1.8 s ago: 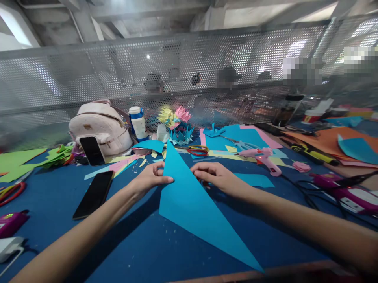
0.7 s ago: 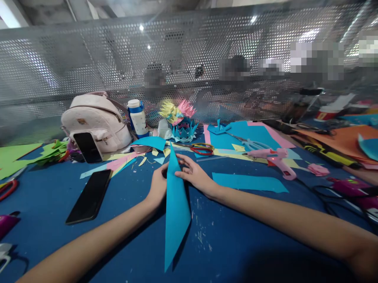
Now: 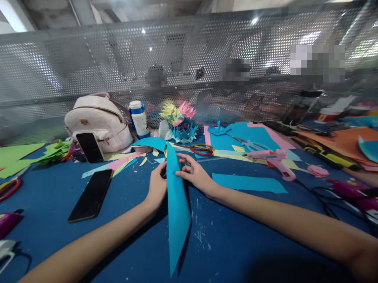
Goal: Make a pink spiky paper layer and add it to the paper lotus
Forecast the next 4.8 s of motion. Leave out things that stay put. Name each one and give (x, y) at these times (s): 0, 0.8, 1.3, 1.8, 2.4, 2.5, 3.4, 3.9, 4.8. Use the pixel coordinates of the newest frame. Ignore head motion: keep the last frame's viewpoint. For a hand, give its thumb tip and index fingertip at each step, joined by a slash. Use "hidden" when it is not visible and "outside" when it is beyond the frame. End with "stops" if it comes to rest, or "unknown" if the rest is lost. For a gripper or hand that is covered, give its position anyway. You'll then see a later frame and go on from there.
blue square paper sheet: (178, 201) (178, 199) (185, 221) (185, 218) (185, 215) (185, 217) (185, 220) stops
left hand: (184, 172)/(179, 163) (164, 166)/(153, 171) (175, 187)/(170, 185) (177, 171)/(174, 174) (176, 171)/(177, 171) (177, 171)/(177, 172) (177, 174)/(177, 175) stops
right hand: (175, 173)/(176, 156) (192, 167)/(201, 166) (193, 194)/(197, 189) (176, 170)/(181, 174) (178, 171)/(180, 173) stops

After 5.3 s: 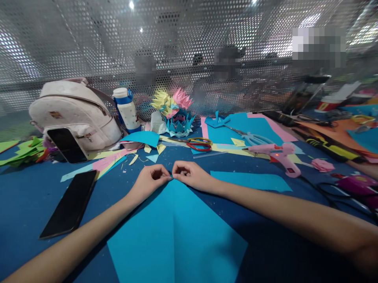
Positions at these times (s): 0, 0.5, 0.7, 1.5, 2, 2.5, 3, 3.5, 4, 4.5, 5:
blue square paper sheet: (175, 233) (177, 234) (176, 233) (172, 216) (155, 165) (163, 163) (174, 182) (181, 194) (178, 203) (180, 210) (181, 213)
left hand: (172, 178)/(169, 180) (172, 178)/(168, 181) (171, 176)/(169, 177) (167, 180)/(156, 181) (134, 151)/(135, 152) (131, 166)/(141, 157) (153, 171)/(158, 161) (175, 199)/(197, 189) (191, 240)/(200, 202) (177, 219)/(187, 215) (175, 205)/(180, 185)
right hand: (173, 176)/(176, 177) (171, 176)/(175, 177) (172, 176)/(175, 177) (172, 169)/(174, 171) (180, 153)/(179, 154) (190, 134)/(190, 141) (186, 152)/(186, 149) (189, 160)/(186, 159) (190, 179)/(190, 182) (194, 215)/(195, 216) (177, 190)/(186, 191)

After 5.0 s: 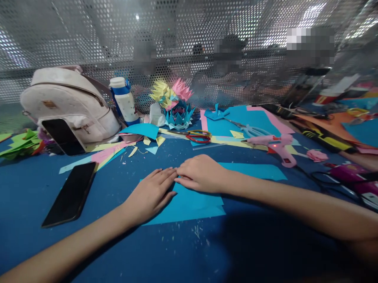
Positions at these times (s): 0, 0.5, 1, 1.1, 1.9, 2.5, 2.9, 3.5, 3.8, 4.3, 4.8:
right hand: (178, 179)/(186, 180) (179, 172)/(190, 176) (180, 173)/(192, 175) (180, 172)/(192, 175) (180, 173)/(192, 174) (180, 175)/(189, 179) (180, 177)/(185, 178) (175, 179)/(177, 174) stops

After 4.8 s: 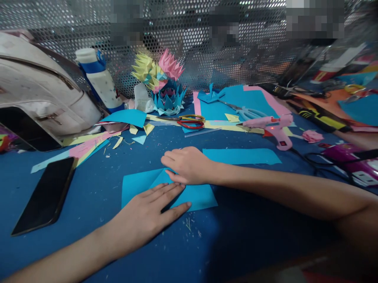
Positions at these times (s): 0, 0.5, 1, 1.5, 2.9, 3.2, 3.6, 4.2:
blue square paper sheet: (168, 189) (168, 190) (168, 189) (165, 147) (157, 134) stops
left hand: (170, 212)/(190, 203) (170, 213)/(190, 203) (172, 213)/(189, 203) (143, 163)/(144, 144) (151, 165)/(141, 181) stops
right hand: (167, 170)/(168, 166) (166, 170)/(168, 166) (166, 169)/(168, 166) (169, 139)/(171, 139) (165, 150)/(164, 135) stops

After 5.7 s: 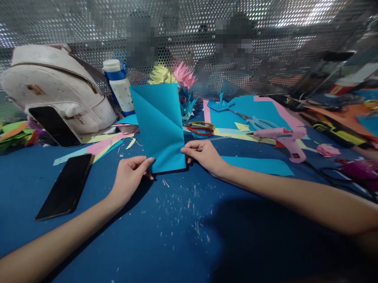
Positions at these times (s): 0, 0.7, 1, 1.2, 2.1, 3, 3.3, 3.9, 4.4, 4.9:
blue square paper sheet: (161, 129) (154, 126) (153, 126) (153, 126) (168, 135) (174, 141) (175, 143) (177, 148) stops
left hand: (154, 158)/(149, 174) (151, 156)/(145, 172) (150, 155)/(146, 171) (150, 155)/(146, 171) (159, 162)/(156, 178) (165, 167)/(156, 183) (164, 164)/(160, 178) (165, 167)/(161, 182) stops
right hand: (180, 149)/(184, 154) (175, 161)/(187, 162) (176, 159)/(187, 165) (175, 165)/(185, 166) (179, 148)/(190, 156) (181, 149)/(183, 148) (186, 138)/(196, 151) (187, 135)/(195, 151) (191, 132)/(196, 141) (192, 128)/(199, 134)

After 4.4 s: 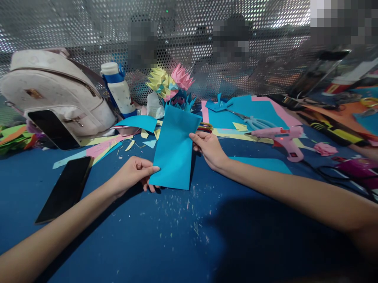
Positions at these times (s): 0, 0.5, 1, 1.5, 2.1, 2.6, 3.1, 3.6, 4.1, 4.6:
blue square paper sheet: (175, 148) (175, 149) (176, 150) (176, 154) (175, 151) (171, 144) (167, 138) (160, 132) (159, 132) (171, 147)
left hand: (163, 169)/(159, 183) (163, 169)/(159, 183) (162, 169)/(159, 185) (164, 171)/(158, 186) (163, 169)/(159, 183) (161, 165)/(158, 178) (158, 161)/(154, 174) (155, 158)/(154, 170) (155, 157)/(153, 169) (162, 169)/(157, 184)
right hand: (189, 133)/(193, 142) (189, 130)/(196, 135) (191, 126)/(198, 131) (196, 120)/(199, 130) (196, 116)/(196, 133) (178, 138)/(193, 151) (175, 155)/(194, 170) (173, 165)/(187, 183) (174, 165)/(188, 182) (177, 145)/(188, 154)

